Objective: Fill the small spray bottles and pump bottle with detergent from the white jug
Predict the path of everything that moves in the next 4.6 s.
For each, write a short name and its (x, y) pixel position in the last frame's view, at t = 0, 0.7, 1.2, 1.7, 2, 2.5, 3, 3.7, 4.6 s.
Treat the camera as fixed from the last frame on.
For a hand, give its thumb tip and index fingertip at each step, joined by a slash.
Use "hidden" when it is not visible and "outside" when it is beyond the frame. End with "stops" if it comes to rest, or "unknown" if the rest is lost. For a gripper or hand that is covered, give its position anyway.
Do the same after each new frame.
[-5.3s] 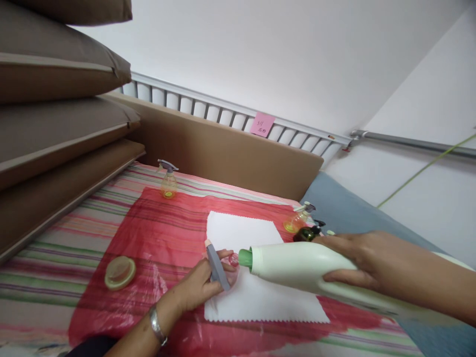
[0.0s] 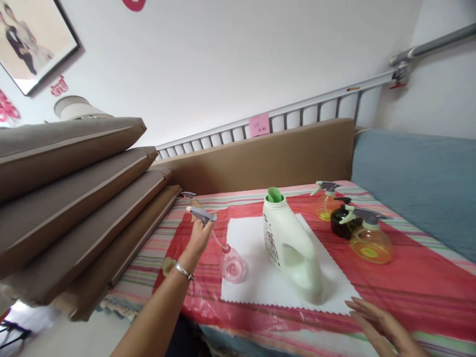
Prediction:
pink spray bottle: (233, 266) (233, 266) (233, 266) (233, 266) (233, 266) (227, 263) (235, 263) (250, 286) (248, 292)
gray spray head with pink trigger: (202, 214) (218, 242) (218, 239) (214, 240) (216, 239) (198, 241) (189, 241) (208, 239) (208, 242)
left hand: (216, 216)/(219, 213) (232, 242)/(233, 242) (231, 240)/(234, 244) (227, 240)/(228, 244) (226, 242)/(230, 245) (210, 239)/(211, 242) (203, 232)/(211, 240) (221, 238)/(230, 249) (223, 242)/(233, 249)

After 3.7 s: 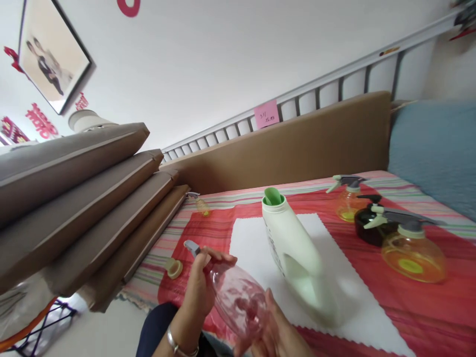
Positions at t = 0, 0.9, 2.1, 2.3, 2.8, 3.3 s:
pink spray bottle: (240, 300) (237, 309) (240, 312) (235, 302) (233, 305) (236, 316)
gray spray head with pink trigger: (193, 248) (192, 251) (186, 257) (186, 256) (194, 260) (200, 249)
left hand: (208, 247)/(217, 259) (209, 251)/(220, 259) (209, 249)/(213, 263) (208, 248)/(211, 259) (207, 251)/(216, 264) (211, 257)/(216, 269)
right hand: (256, 292)/(235, 304) (259, 289)/(230, 295) (259, 288)/(230, 313) (255, 308)/(239, 288) (254, 308)/(231, 299) (255, 293)/(228, 327)

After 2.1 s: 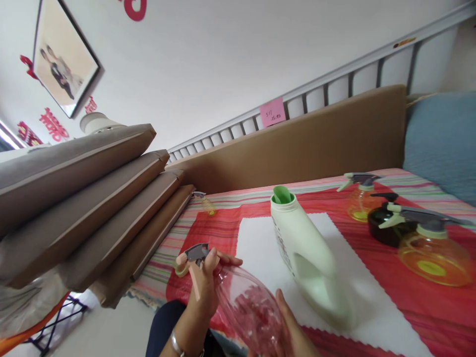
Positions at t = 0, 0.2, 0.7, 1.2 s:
pink spray bottle: (251, 310) (245, 300) (243, 303) (245, 314)
gray spray head with pink trigger: (196, 254) (195, 253) (203, 258) (209, 247)
right hand: (269, 287)/(240, 311) (267, 307)/(249, 287) (265, 306)/(240, 297) (265, 293)/(238, 325)

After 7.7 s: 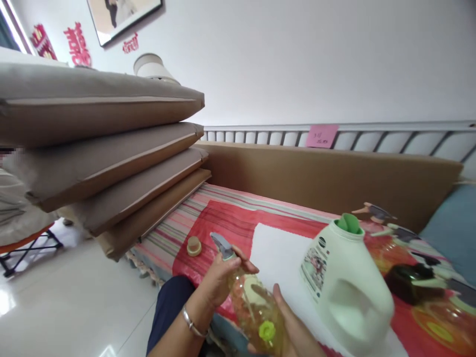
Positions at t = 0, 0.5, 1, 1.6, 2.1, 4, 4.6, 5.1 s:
white detergent jug: (346, 286) (346, 286) (346, 286) (346, 286) (346, 286) (346, 286) (344, 280) (393, 316)
yellow spray bottle: (257, 312) (291, 356) (278, 328) (279, 315) (277, 313) hidden (274, 286) (274, 286)
gray spray head with green trigger: (222, 246) (269, 277) (235, 262) (231, 256) (231, 254) (271, 262) (266, 262) (263, 261)
left hand: (240, 257)/(243, 257) (303, 303)/(296, 304) (260, 265)/(255, 273) (242, 247)/(250, 262) (243, 248)/(251, 262) (283, 274)/(280, 261) (282, 278)/(277, 264) (283, 277)/(277, 263)

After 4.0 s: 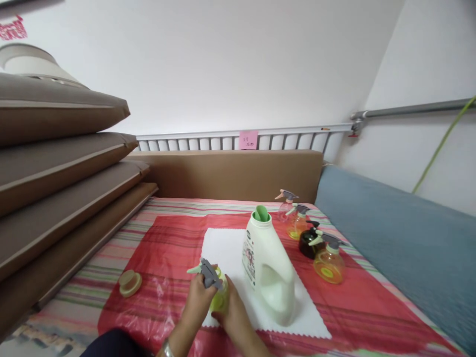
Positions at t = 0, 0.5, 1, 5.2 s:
white detergent jug: (268, 266) (268, 264) (291, 286) hidden
gray spray head with green trigger: (207, 273) (203, 275) (202, 274) (219, 274)
left hand: (221, 281)/(219, 267) (219, 285)/(215, 272) (220, 284)/(216, 271) (229, 285)/(229, 275)

